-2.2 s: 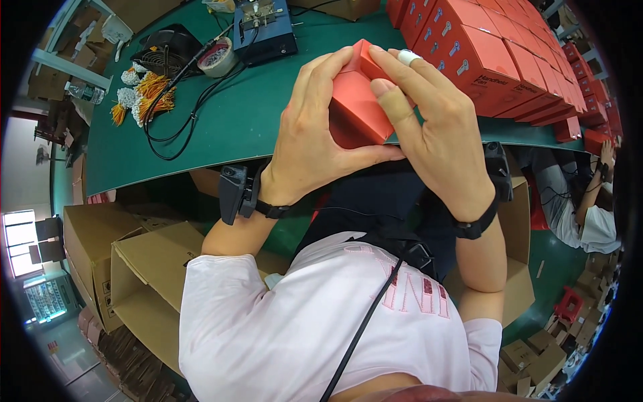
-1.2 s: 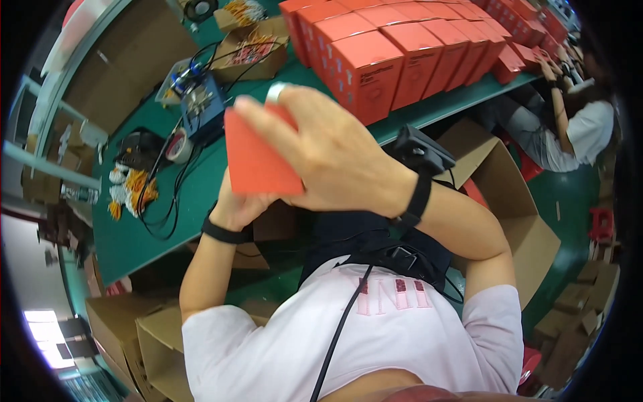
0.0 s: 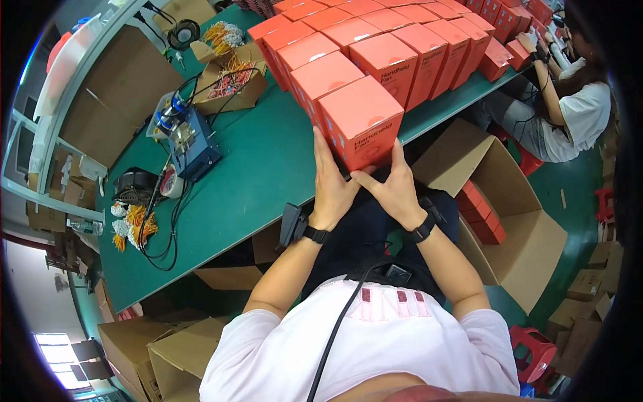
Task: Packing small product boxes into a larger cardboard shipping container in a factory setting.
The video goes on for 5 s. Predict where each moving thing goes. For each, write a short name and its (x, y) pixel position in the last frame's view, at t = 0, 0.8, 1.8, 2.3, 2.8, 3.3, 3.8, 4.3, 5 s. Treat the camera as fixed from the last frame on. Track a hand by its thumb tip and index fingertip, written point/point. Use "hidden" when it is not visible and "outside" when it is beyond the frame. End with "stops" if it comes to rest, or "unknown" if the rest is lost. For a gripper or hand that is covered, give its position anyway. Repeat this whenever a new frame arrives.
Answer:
red handheld fan box: (362, 123) (293, 134) (272, 142) stops
row of red fan boxes: (480, 213) (480, 213) (480, 213) (480, 213) (480, 213) (480, 213) (477, 212) (470, 215) (469, 221)
left hand: (368, 169)/(313, 128) (306, 177)/(297, 152) unknown
right hand: (356, 175)/(387, 129) (319, 177)/(338, 135) unknown

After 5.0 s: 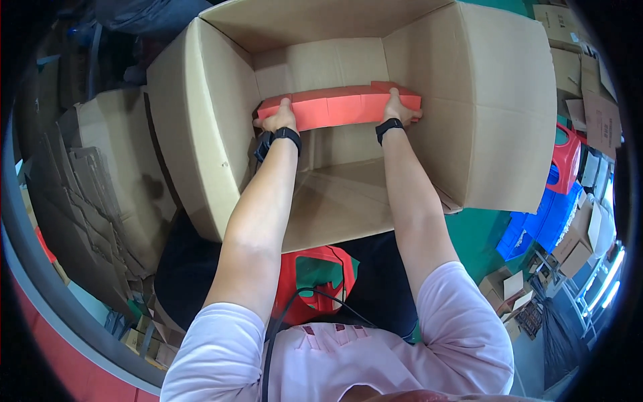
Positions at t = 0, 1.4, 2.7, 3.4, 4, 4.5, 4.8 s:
row of red fan boxes: (340, 107) hidden outside outside outside outside outside
red handheld fan box: (404, 103) hidden hidden outside outside outside outside

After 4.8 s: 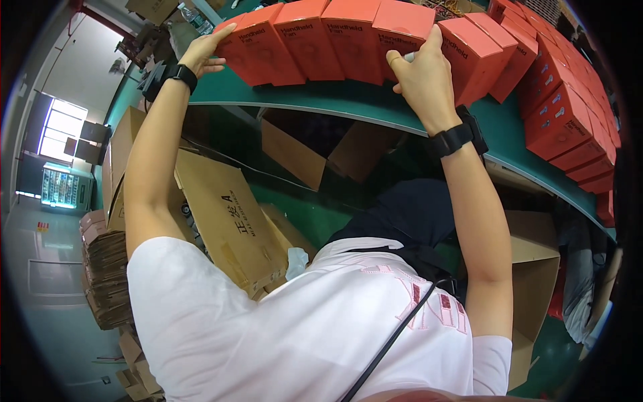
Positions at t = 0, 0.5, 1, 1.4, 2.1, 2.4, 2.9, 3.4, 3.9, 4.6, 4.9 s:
row of red fan boxes: (316, 42) (350, 39) stops
red handheld fan box: (404, 35) (466, 52) (485, 61) (482, 67) (496, 86) (509, 96) (516, 107) stops
row of red fan boxes: (581, 143) (581, 143) (581, 143) (581, 143) (581, 143) (581, 143) (581, 143) (581, 143) (581, 143) (590, 151) (588, 158)
left hand: (234, 27)/(224, 38) (229, 33)/(221, 43) (224, 39)/(191, 41) (364, 80)/(336, 21) (469, 111)/(470, 87) (486, 129)/(491, 106) (493, 141)/(485, 77) (465, 167)/(460, 103) (552, 169)/(539, 142) (550, 143)/(533, 113) (544, 103)/(534, 106)
right hand: (393, 53)/(426, 35) (426, 65)/(440, 61) (440, 87)/(473, 54) (460, 81)/(476, 27) (489, 102)/(510, 47) (482, 124)/(521, 100) (497, 130)/(519, 109) (552, 222)/(567, 197) unknown

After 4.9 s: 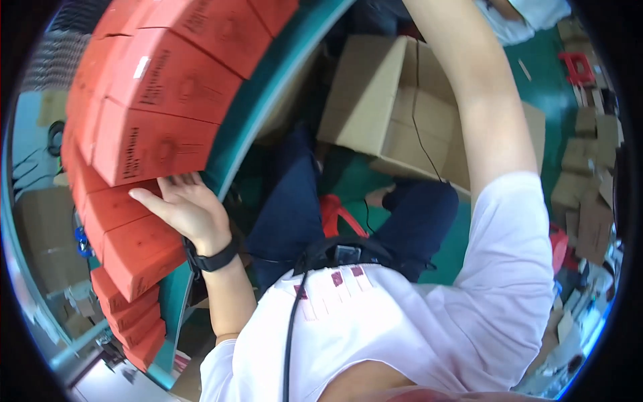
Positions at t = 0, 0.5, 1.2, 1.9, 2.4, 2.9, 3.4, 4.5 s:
row of red fan boxes: (216, 35) (222, 70) (507, 119) (454, 102) (440, 98) (438, 103) (426, 104) (420, 98)
left hand: (126, 206)/(148, 159) (139, 244)/(146, 181) (312, 73)/(378, 54) (377, 69)/(387, 76) (367, 72)/(373, 75) (369, 74)/(372, 72) (371, 81)/(375, 79) (377, 92)/(384, 98)
right hand: outside outside (608, 170)/(602, 149) (512, 136)/(510, 136) (493, 120)/(489, 123) (485, 123)/(482, 124) (465, 121)/(461, 122) (461, 115)/(446, 117)

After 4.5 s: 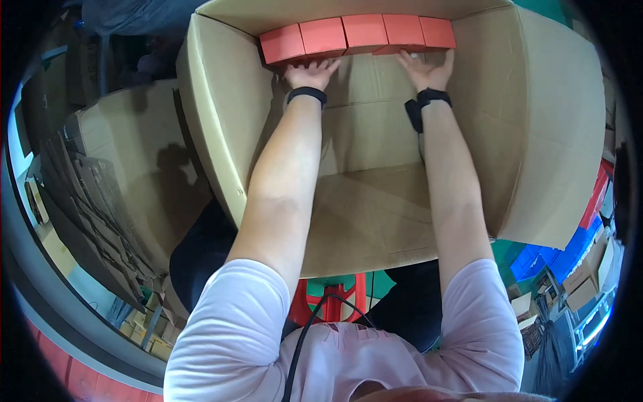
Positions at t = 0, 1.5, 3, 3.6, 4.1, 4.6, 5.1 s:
row of red fan boxes: (77, 361) (77, 361) (57, 320) (53, 310) (63, 343) hidden (82, 363)
left hand: (286, 64)/(305, 60) outside (133, 386)/(131, 367) (138, 389)/(123, 367) outside/(130, 374) outside/(120, 382) outside/(124, 379)

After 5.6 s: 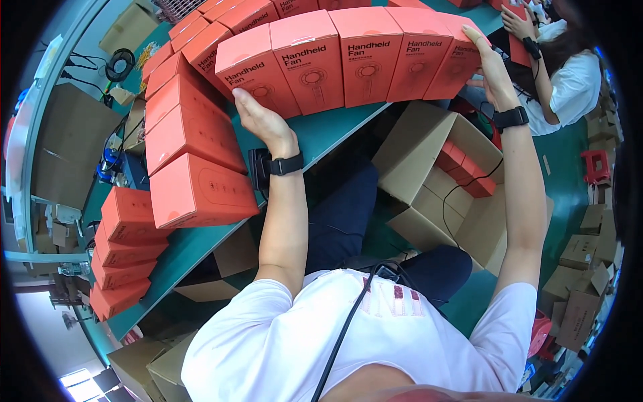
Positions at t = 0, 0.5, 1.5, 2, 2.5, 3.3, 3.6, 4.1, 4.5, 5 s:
row of red fan boxes: (364, 57) (364, 63) (481, 193) (476, 191) (464, 191) (453, 197) (453, 187) (464, 184) (464, 184) hidden
left hand: (231, 95)/(240, 77) (222, 101)/(237, 83) (427, 150)/(432, 153) (423, 151)/(428, 154) (417, 154)/(420, 154) (409, 169)/(412, 172) (419, 169)/(423, 174) (488, 189)/(492, 197) (489, 303)/(503, 287) (177, 304)/(138, 240)
right hand: (470, 29)/(463, 39) (483, 43)/(470, 42) (521, 224)/(518, 229) (519, 218)/(513, 224) (501, 215)/(495, 217) (473, 212)/(462, 217) (478, 203)/(463, 211) (568, 259)/(563, 240) unknown

